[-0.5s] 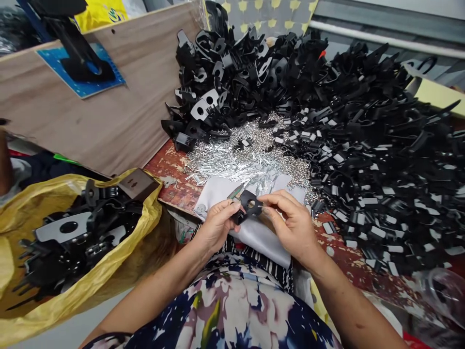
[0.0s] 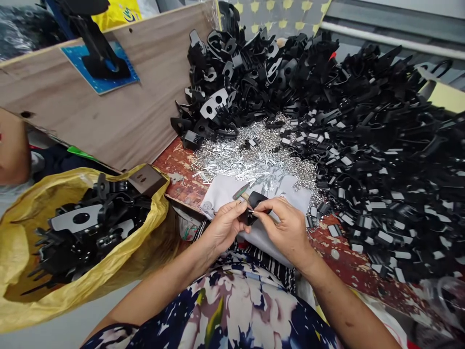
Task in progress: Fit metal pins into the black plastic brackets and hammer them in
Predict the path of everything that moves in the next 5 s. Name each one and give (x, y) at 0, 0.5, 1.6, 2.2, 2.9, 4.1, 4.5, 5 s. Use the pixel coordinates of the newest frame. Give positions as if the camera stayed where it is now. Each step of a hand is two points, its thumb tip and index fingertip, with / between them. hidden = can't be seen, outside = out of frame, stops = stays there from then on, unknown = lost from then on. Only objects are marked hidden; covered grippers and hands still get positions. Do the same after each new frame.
small hammer with wooden handle: (272, 216) (272, 216) (273, 218) (255, 221) (272, 220) stops
black plastic bracket: (254, 206) (255, 205) (222, 219) (219, 217) (381, 133) hidden hidden hidden
black plastic bracket: hidden hidden hidden hidden hidden (239, 191) (240, 198) (257, 203)
small black plastic clip: hidden hidden hidden hidden hidden hidden (295, 136) (291, 168)
left hand: (248, 203)/(251, 210) (251, 203)/(248, 209) (220, 211)/(226, 220) (214, 211)/(222, 215) (239, 205)/(239, 207) (236, 185)/(236, 191) (236, 191)/(241, 195) (256, 206)/(255, 211)
right hand: (259, 210)/(258, 214) (255, 214)/(253, 219) (276, 230)/(267, 210) (260, 228)/(251, 209) (363, 149)/(346, 151) (282, 149)/(268, 146) (294, 144)/(288, 144) (290, 172)/(287, 169)

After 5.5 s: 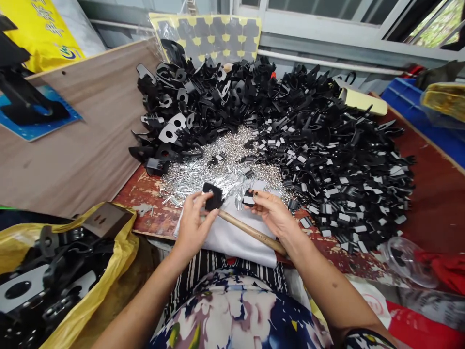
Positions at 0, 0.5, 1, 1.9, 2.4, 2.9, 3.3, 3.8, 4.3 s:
black plastic bracket: (212, 196) (209, 186) stops
small black plastic clip: (249, 199) (231, 220) (228, 220) (227, 225) (228, 225) (221, 222) (230, 230) stops
left hand: (218, 211)/(216, 201) (232, 217)/(226, 216) (234, 226)/(232, 212) (232, 228)/(231, 221) (230, 225)/(229, 220) (223, 221)/(223, 215) (233, 235)/(237, 224) (231, 238)/(237, 225) (230, 240)/(237, 228)
right hand: (251, 198)/(246, 194) (245, 211)/(238, 210) (237, 223)/(226, 216) (238, 223)/(237, 229) (248, 226)/(248, 215) (235, 252)/(230, 257) (239, 227)/(239, 231) stops

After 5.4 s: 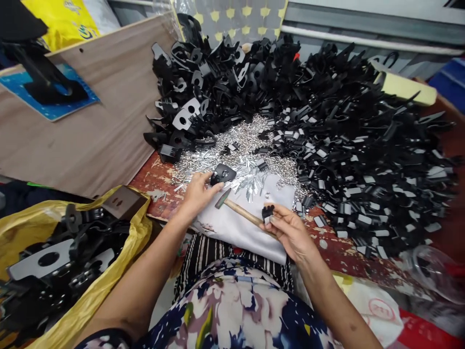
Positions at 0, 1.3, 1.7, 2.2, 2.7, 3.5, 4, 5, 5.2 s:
small hammer with wooden handle: (253, 219) (253, 219) (253, 219) (253, 219) (253, 219) (253, 219) (253, 219) (259, 221) (264, 231)
black plastic bracket: (222, 174) (237, 204) (254, 208) (253, 214) (242, 210) (236, 209) (242, 201) (213, 228) (212, 226)
small black plastic clip: (268, 213) (236, 214) (251, 218) (246, 221) (232, 217) (229, 220) hidden hidden hidden
metal pin: hidden hidden hidden hidden (270, 176) (232, 214) hidden hidden hidden
left hand: (220, 184)/(214, 179) (239, 217)/(240, 218) (260, 220)/(251, 230) (249, 219)/(241, 230) (235, 210)/(235, 215) (230, 206)/(234, 209) (236, 209)/(231, 217) (210, 225)/(218, 232) (206, 225)/(216, 227)
right hand: (271, 218)/(269, 209) (271, 200)/(265, 190) (262, 220)/(256, 211) (276, 175)/(270, 179) (273, 175)/(271, 175) (244, 215)/(230, 211) (232, 218)/(231, 224) (265, 225)/(259, 213) (268, 234)/(252, 219)

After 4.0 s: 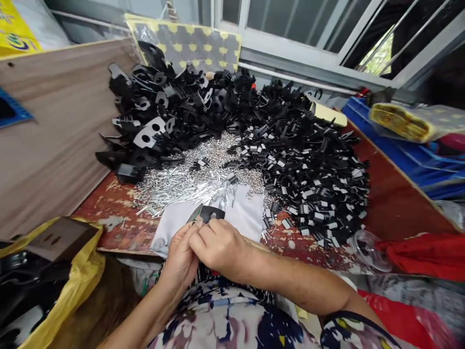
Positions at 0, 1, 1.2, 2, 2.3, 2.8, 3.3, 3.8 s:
small hammer with wooden handle: (234, 235) (231, 232) (235, 241) (231, 225) stops
black plastic bracket: (210, 215) (181, 249) (181, 248) (189, 258) (277, 164) hidden hidden hidden
black plastic bracket: (129, 174) (129, 174) (129, 174) (129, 174) (129, 174) (122, 171) (159, 198) (216, 233)
left hand: (203, 225)/(199, 233) (178, 246)/(188, 253) (173, 248)/(186, 248) (169, 247)/(181, 237) (157, 205)/(158, 201) (125, 177)/(122, 167) (158, 202)/(148, 210) (215, 239)/(213, 244)
right hand: (199, 235)/(199, 240) (236, 236)/(230, 225) (238, 244)/(221, 232) (204, 264)/(194, 248) (275, 182)/(264, 177) (220, 232)/(216, 219) (272, 217)/(266, 215) (283, 220)/(288, 218)

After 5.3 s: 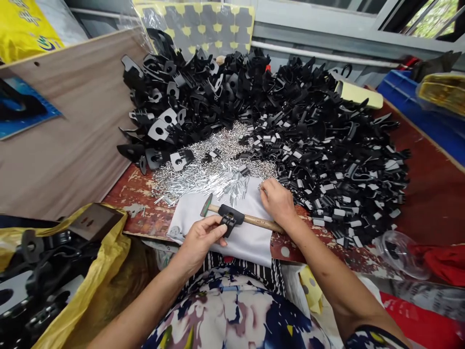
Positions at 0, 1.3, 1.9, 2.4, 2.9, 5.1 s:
black plastic bracket: (230, 218) (220, 215) (214, 211) (212, 213) (196, 239) hidden
small black plastic clip: (227, 226) (211, 224) (210, 222) (210, 225) hidden hidden
metal pin: hidden hidden (228, 212) (211, 219) hidden hidden
left hand: (231, 226)/(229, 229) (213, 217)/(212, 224) (208, 207)/(213, 216) (211, 211)/(215, 215) (204, 242)/(197, 229) unknown
right hand: (260, 192)/(259, 195) (245, 180)/(246, 186) (242, 208)/(233, 209) (217, 224)/(211, 230) (215, 234)/(209, 235) (246, 174)/(235, 173)

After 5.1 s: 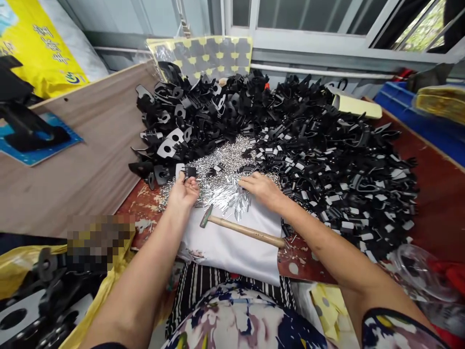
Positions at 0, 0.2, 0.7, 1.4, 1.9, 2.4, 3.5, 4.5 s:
black plastic bracket with grey face: hidden (188, 194) (215, 251) (234, 250) (237, 240) (232, 243) (223, 240) (234, 225)
small black plastic clip: hidden hidden hidden (262, 215) (237, 234) (232, 240) (220, 244) (237, 238)
right hand: (250, 188)/(240, 187) (245, 189)/(240, 191) (254, 192)/(247, 195) (265, 217)/(259, 218) (245, 232)/(235, 231) (253, 229)/(240, 224) (280, 196)/(273, 194) (254, 239)/(256, 233)

